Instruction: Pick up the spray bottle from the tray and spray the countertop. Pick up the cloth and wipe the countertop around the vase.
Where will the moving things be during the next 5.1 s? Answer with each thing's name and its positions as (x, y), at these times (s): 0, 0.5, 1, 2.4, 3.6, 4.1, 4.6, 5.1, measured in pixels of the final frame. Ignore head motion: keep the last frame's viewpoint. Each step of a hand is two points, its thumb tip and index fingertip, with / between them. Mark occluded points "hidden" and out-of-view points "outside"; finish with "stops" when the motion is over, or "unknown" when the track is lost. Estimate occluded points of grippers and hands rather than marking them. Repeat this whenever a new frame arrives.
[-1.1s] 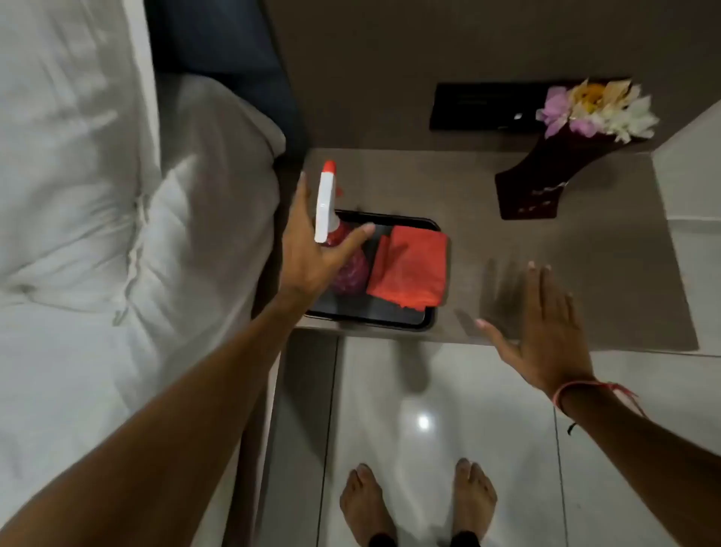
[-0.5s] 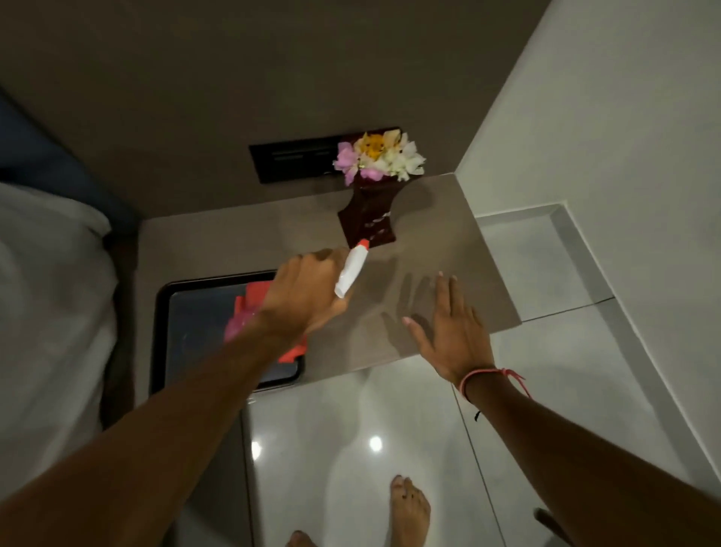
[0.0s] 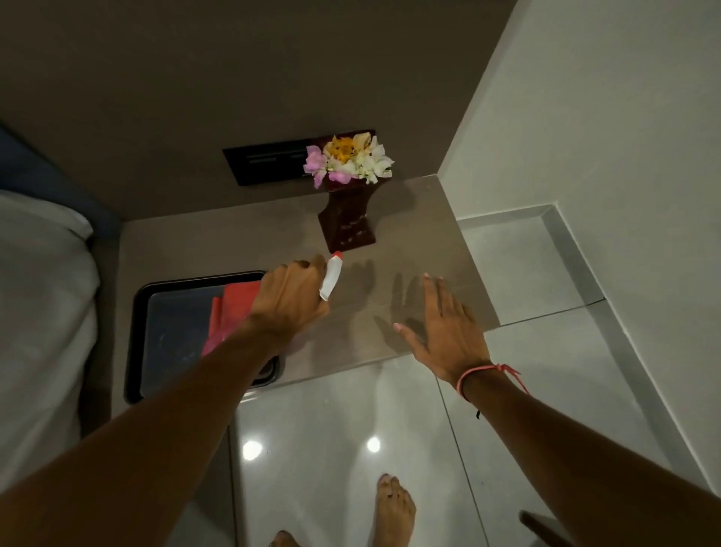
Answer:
pink spray bottle with white trigger head: (274, 310) (110, 313) (60, 324) (97, 297) stops
red folded cloth: (233, 307) (233, 307) (238, 324) (404, 289) (407, 313) (394, 235) (369, 272) (369, 217)
dark red vase with flowers: (348, 203) (348, 203) (348, 203) (348, 203) (349, 227) (347, 213) (347, 214) (346, 219)
left hand: (328, 277)/(314, 270) (133, 252)/(129, 265) (85, 266)/(91, 278) (392, 197)/(380, 143) (359, 199)/(370, 164) (352, 169)/(358, 138) (352, 169)/(360, 138) (355, 178)/(359, 146)
right hand: (397, 322)/(430, 274) (262, 342)/(284, 298) (243, 316)/(254, 284) (402, 293)/(405, 277) (409, 308)/(407, 295) (386, 267)/(405, 222) (357, 302)/(344, 268) (359, 242)/(370, 199)

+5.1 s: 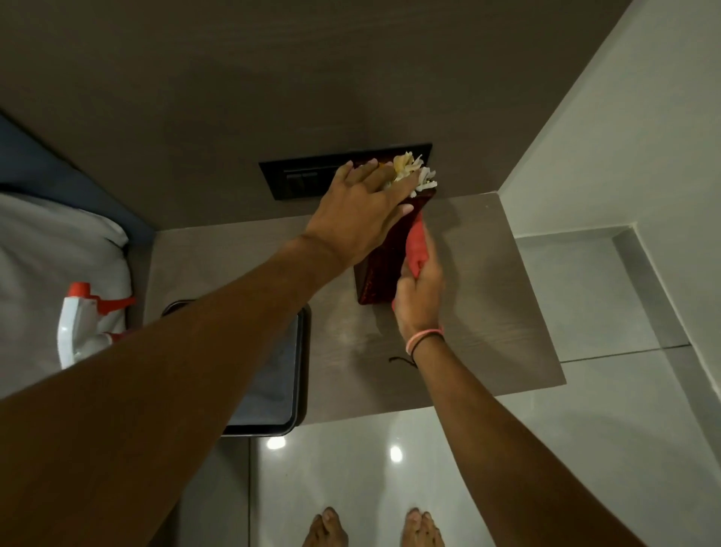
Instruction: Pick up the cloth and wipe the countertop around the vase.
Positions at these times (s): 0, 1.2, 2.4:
red folded cloth: (417, 248) (411, 349) (276, 357)
dark red vase with flowers: (389, 246) (393, 253) (391, 265)
left hand: (405, 207)/(413, 167) (406, 219)/(417, 176) (248, 362)/(237, 325)
right hand: (403, 276)/(420, 226) (408, 359)/(419, 316) (282, 342)/(286, 335)

